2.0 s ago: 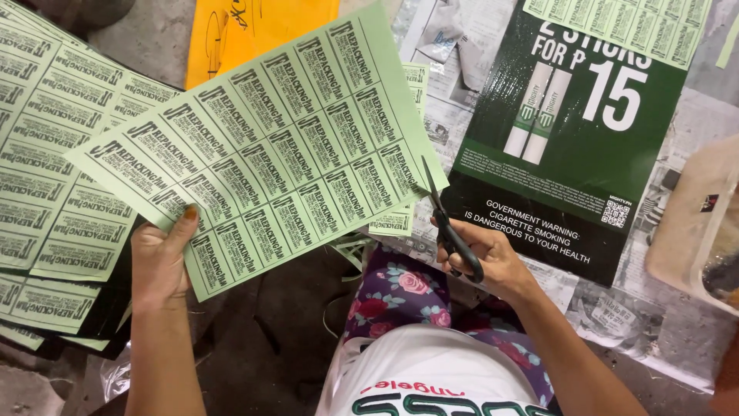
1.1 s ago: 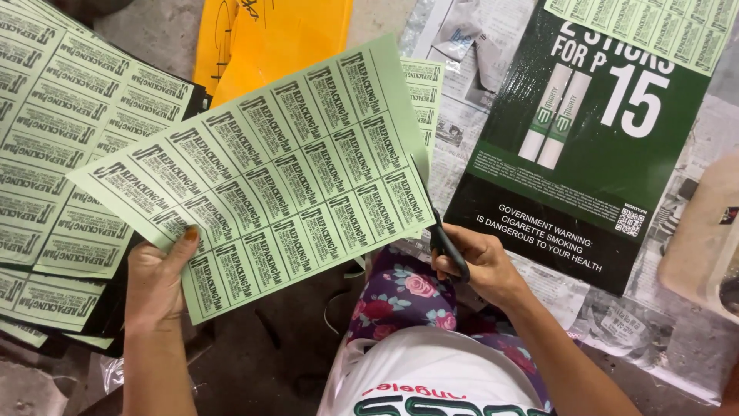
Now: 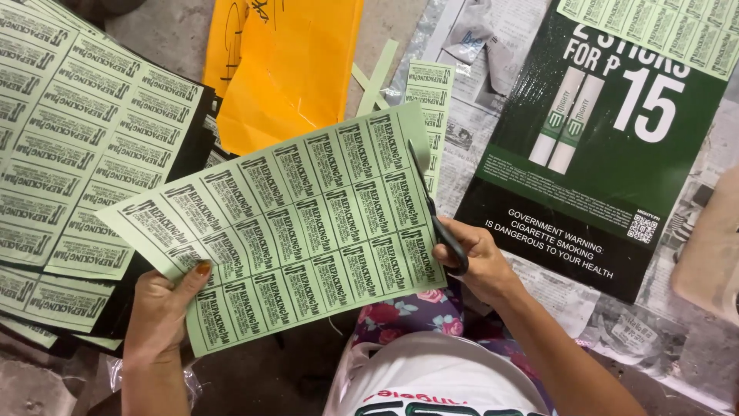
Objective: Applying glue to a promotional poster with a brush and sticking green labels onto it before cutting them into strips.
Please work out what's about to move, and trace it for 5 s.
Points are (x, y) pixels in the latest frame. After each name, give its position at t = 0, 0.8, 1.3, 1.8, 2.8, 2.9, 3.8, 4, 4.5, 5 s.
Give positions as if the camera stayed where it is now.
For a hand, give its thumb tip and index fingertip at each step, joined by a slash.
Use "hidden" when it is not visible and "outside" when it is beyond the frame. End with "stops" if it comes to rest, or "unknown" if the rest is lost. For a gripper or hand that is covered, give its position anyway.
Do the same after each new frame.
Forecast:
black-handled scissors: (436, 220) (415, 178) (426, 180) (470, 77) (555, 130) (498, 193) (454, 221) (455, 221) (454, 222) (450, 226)
green label sheet: (289, 225) (280, 239) (217, 129) (364, 111) (312, 157) (291, 163) (265, 152) (265, 152) (266, 154) (277, 179)
left hand: (204, 275)/(211, 282) (190, 283)/(199, 294) (203, 247)/(218, 259) (81, 279)/(24, 224) (255, 187)/(220, 231) (239, 206)/(236, 216) (213, 213)/(176, 264) (212, 212)/(178, 262) (214, 217)/(177, 269) (224, 233)/(186, 295)
right hand: (437, 249)/(423, 241) (421, 211)/(401, 199) (427, 219)/(398, 180) (439, 151)/(458, 71) (530, 153)/(557, 96) (497, 216)/(494, 166) (464, 263)/(441, 231) (466, 264)/(442, 229) (464, 266)/(438, 231) (453, 264)/(437, 235)

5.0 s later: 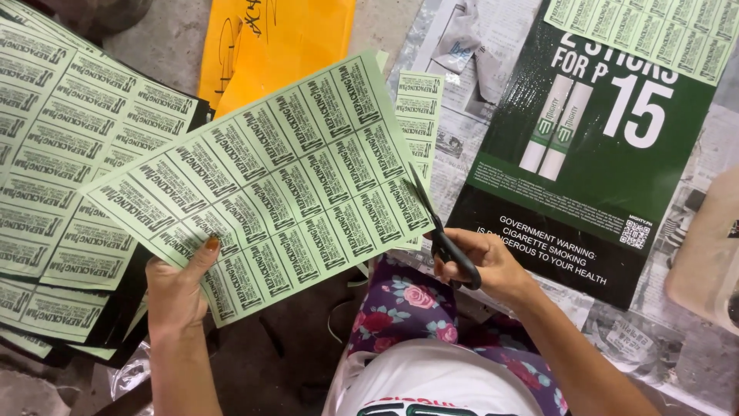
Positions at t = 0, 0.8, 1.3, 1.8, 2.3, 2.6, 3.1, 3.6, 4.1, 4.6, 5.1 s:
black-handled scissors: (440, 231) (435, 222) (429, 212) (414, 199) (390, 167) (393, 183) (427, 196) (436, 144) (454, 201) (423, 263) (422, 238)
green label sheet: (268, 187) (288, 215) (293, 226) (292, 237) (237, 233) (209, 169) (337, 105) (325, 179) (285, 130) (277, 95) (315, 108)
left hand: (215, 241)/(178, 303) (220, 259)/(191, 304) (225, 269)/(197, 310) (220, 282)/(193, 321) (193, 287)/(188, 283) (181, 259)/(180, 264) (307, 205)/(285, 209) (223, 256)/(260, 217) (263, 165)/(232, 158) (245, 159)/(237, 149) (278, 159)/(271, 166)
right hand: (443, 270)/(427, 241) (439, 256)/(415, 234) (436, 247)/(429, 249) (419, 231)/(421, 236) (383, 203)/(381, 185) (379, 207)/(374, 190) (410, 201)/(405, 185) (410, 194)/(426, 166) (436, 236)/(446, 203) (428, 307)/(417, 271) (427, 280)/(412, 248)

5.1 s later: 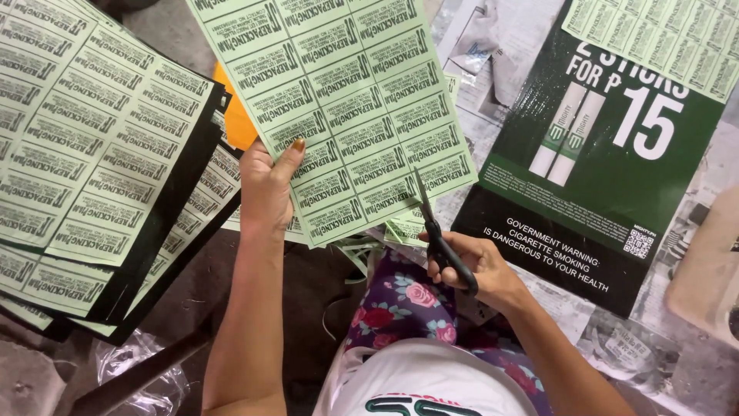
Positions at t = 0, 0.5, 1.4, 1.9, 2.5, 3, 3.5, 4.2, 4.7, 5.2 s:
black-handled scissors: (434, 233) (431, 230) (431, 216) (423, 193) (417, 166) (416, 137) (412, 97) (409, 75) (487, 203) (482, 259)
green label sheet: (335, 98) (328, 99) (346, 110) (352, 115) (358, 129) (366, 129) (368, 127) (359, 134) (404, 119) (405, 128)
left hand: (295, 147)/(287, 154) (297, 147)/(276, 168) (319, 161)/(292, 192) (322, 167)/(308, 189) (324, 168)/(311, 185) (329, 165)/(321, 179) (340, 159)/(321, 174) (341, 156)/(332, 165) (380, 135)/(369, 121) (254, 250)/(265, 257)
right hand: (439, 275)/(423, 244) (432, 276)/(421, 244) (423, 245)/(416, 224) (417, 223)/(411, 205) (415, 195)/(408, 182) (410, 164)/(405, 159) (412, 126)/(408, 130) (399, 93)/(403, 104) (477, 231)/(476, 209) (477, 299)/(471, 266)

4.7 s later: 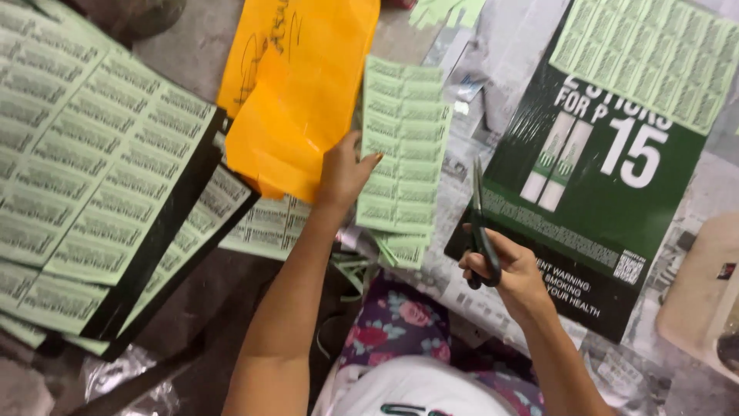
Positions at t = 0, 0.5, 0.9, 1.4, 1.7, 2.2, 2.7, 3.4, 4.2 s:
black-handled scissors: (479, 229) (474, 283) (466, 290) (441, 293) (438, 295) (393, 278) (339, 212) (335, 206) (345, 215)
green label sheet: (252, 227) (252, 227) (269, 250) (282, 226) (285, 228) (284, 224) (272, 218) (283, 212) (280, 223)
left hand: (376, 160)/(366, 145) (249, 269)/(260, 276) (264, 270)/(265, 268) (270, 242)/(265, 243) (289, 277)/(274, 263) (311, 248)/(311, 224) (299, 233)/(308, 231) (290, 237)/(303, 232) (295, 252)/(302, 240)
right hand: (469, 256)/(468, 234) (469, 324)/(463, 290) (461, 335)/(454, 299) (438, 337)/(436, 304) (436, 338)/(435, 307) (389, 316)/(387, 288) (313, 246)/(328, 219) (310, 237)/(324, 210) (317, 243)/(333, 222)

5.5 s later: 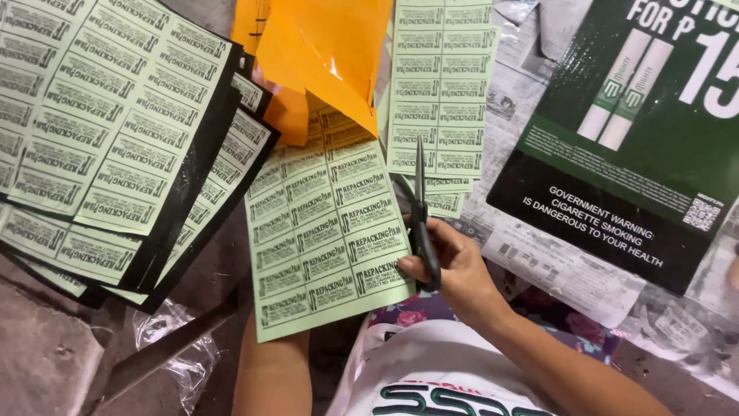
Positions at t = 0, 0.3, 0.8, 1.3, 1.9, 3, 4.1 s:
black-handled scissors: (419, 215) (414, 218) (426, 235) (515, 254) (537, 279) (502, 264) (476, 264)
green label sheet: (323, 225) (327, 224) (295, 240) (156, 275) (325, 175) (300, 192) (303, 252)
left hand: (341, 252)/(338, 226) (359, 300)/(355, 252) (271, 300)/(249, 281) (136, 298)/(137, 314) (241, 213)/(220, 249) (220, 229)/(191, 286) (212, 278)/(182, 329)
right hand: (395, 270)/(404, 228) (393, 266)/(401, 229) (411, 270)/(413, 238) (507, 293)/(502, 248) (560, 333)/(515, 281) (510, 309)/(486, 274) (483, 301)/(459, 290)

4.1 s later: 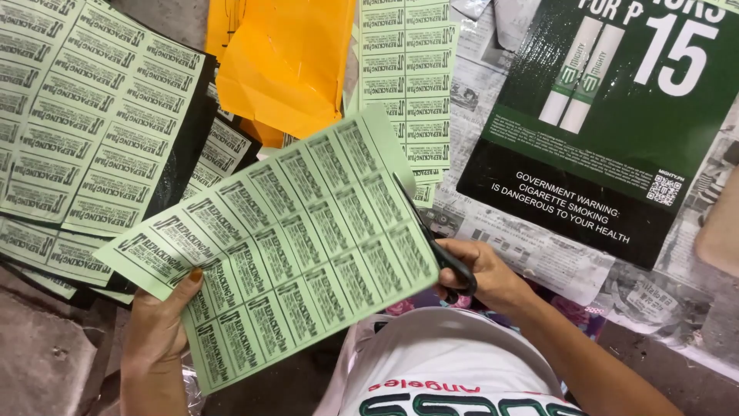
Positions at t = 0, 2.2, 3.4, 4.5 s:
black-handled scissors: (434, 245) (469, 21) (488, 230) (473, 220)
green label sheet: (283, 248) (249, 65) (299, 143) (292, 163)
left hand: (193, 275)/(165, 324) (36, 253)/(106, 128) (241, 205)/(227, 262) (226, 221)/(211, 268)
right hand: (440, 278)/(422, 271) (433, 108)/(458, 20) (496, 282)/(474, 252) (471, 259)/(453, 230)

